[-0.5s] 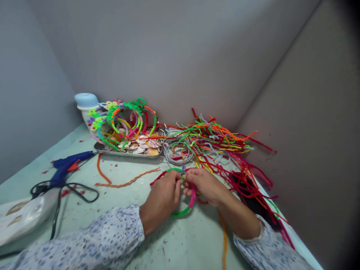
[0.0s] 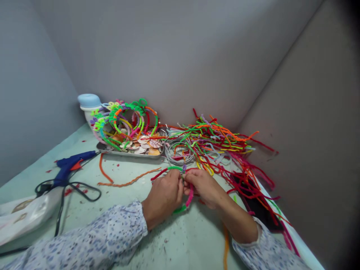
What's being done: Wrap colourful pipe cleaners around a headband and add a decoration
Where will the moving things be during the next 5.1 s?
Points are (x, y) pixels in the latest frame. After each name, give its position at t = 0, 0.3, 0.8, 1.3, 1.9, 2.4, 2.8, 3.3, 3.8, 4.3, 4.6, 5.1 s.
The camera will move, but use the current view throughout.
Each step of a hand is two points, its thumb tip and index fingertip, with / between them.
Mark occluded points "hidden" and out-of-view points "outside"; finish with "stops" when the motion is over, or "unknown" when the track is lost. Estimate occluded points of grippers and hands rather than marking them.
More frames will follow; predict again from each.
pipe-cleaner-wrapped headband (red, green, pink): (178, 189) (178, 189) (179, 191) (179, 191) (180, 195) (182, 193) (181, 194) (181, 196) (182, 193) stops
left hand: (180, 181)/(181, 184) (181, 180)/(181, 184) (181, 181)/(181, 182) (182, 182)/(181, 185) (181, 184)/(180, 188) (182, 185)/(185, 184) (179, 186)/(182, 188) (183, 184)/(183, 191) (181, 182)/(184, 182) (183, 182)/(184, 188) (186, 180)/(188, 185) (181, 182)/(183, 184)

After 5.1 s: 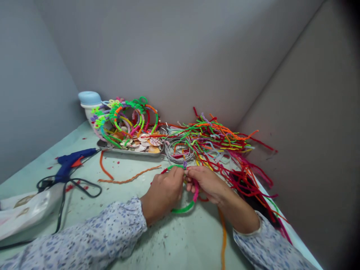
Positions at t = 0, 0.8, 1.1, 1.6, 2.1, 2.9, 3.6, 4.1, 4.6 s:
left hand: (181, 179)/(183, 181) (190, 175)/(189, 183) (187, 177)/(187, 183) (187, 176)/(188, 182) (183, 178)/(184, 182) (183, 170)/(187, 168) (189, 174)/(187, 175) (182, 167)/(181, 169) (180, 165)/(178, 168)
right hand: (184, 173)/(187, 180) (185, 172)/(188, 179) (184, 173)/(186, 179) (186, 171)/(190, 177) (184, 173)/(188, 180) (194, 169)/(187, 170) (193, 175)/(186, 178) (187, 174)/(190, 173) (184, 176)/(184, 178)

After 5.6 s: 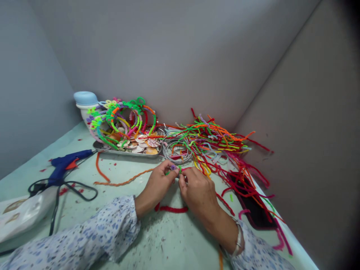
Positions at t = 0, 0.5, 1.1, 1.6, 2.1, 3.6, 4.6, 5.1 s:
pipe-cleaner-wrapped headband (red, green, pink): (174, 188) (178, 192) (178, 196) (176, 199) (177, 195) (177, 198) (177, 199) (180, 199)
left hand: (180, 170)/(178, 172) (181, 171)/(179, 173) (182, 175)/(181, 177) (181, 176)/(180, 177) (181, 174)/(180, 174) (177, 177)/(178, 180) stops
right hand: (183, 176)/(183, 178) (189, 168)/(186, 165) (182, 171)/(183, 174) (182, 171)/(182, 175) (184, 178)/(182, 173) (181, 174)/(179, 176) (180, 176)/(178, 179) (181, 173)/(180, 172)

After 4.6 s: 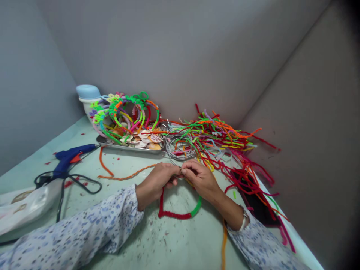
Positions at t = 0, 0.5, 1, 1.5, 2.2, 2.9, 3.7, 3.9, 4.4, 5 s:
left hand: (181, 173)/(181, 176) (180, 172)/(182, 176) (182, 174)/(183, 177) (184, 172)/(183, 173) (192, 170)/(186, 174) (188, 169)/(184, 177) (185, 172)/(184, 179) (184, 171)/(183, 178) (181, 173)/(180, 177) (180, 173)/(178, 176)
right hand: (184, 170)/(181, 174) (184, 167)/(183, 167) (185, 172)/(182, 171) (184, 169)/(183, 168) (189, 170)/(187, 170) (188, 167)/(187, 166) (187, 167)/(187, 169) (188, 168)/(187, 169) (185, 170)/(181, 172) (185, 168)/(182, 170)

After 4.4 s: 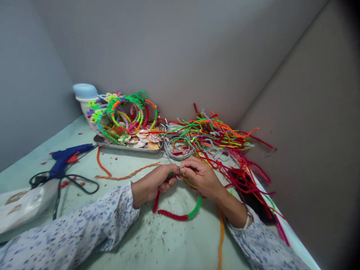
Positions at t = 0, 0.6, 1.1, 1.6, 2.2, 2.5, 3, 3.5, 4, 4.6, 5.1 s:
pipe-cleaner-wrapped headband (red, green, pink): (178, 194) (178, 192) (178, 194) (179, 194) (181, 193) (180, 192) (179, 190) (181, 189) (182, 186) (185, 204) (180, 225)
left hand: (178, 172)/(177, 176) (178, 172)/(175, 175) (178, 173)/(172, 174) (178, 173)/(176, 175) (181, 173)/(175, 174) (181, 173)/(175, 174) (188, 169)/(187, 175) (188, 172)/(188, 176) (188, 171)/(187, 178) (196, 181)/(195, 183) (195, 194)/(195, 197)
right hand: (183, 169)/(179, 172) (182, 167)/(180, 169) (181, 168)/(179, 170) (182, 168)/(179, 172) (184, 167)/(184, 171) (184, 167)/(181, 168) (188, 168)/(185, 169) (192, 165)/(191, 171) (193, 166)/(192, 169) (202, 175)/(190, 174) (198, 188)/(191, 191)

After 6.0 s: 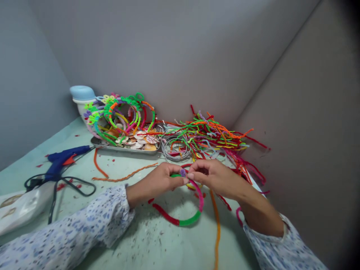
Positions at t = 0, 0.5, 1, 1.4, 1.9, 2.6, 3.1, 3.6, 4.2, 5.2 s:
pipe-cleaner-wrapped headband (red, green, pink): (178, 199) (178, 195) (177, 209) (179, 207) (177, 200) (182, 194) (181, 190) (180, 188) (180, 187) (177, 189)
left hand: (190, 181)/(188, 184) (187, 178)/(185, 182) (185, 182)/(177, 184) (186, 181)/(178, 183) (186, 179)/(178, 182) (187, 175)/(186, 174) (186, 170)/(184, 172) (185, 171)/(183, 171) (185, 171)/(184, 168) (181, 170)/(179, 170)
right hand: (189, 174)/(190, 179) (188, 173)/(188, 177) (189, 178)/(185, 179) (189, 175)/(186, 174) (188, 174)/(186, 178) (188, 166)/(187, 171) (188, 162)/(186, 167) (187, 162)/(186, 166) (188, 160)/(185, 164) (181, 168)/(181, 168)

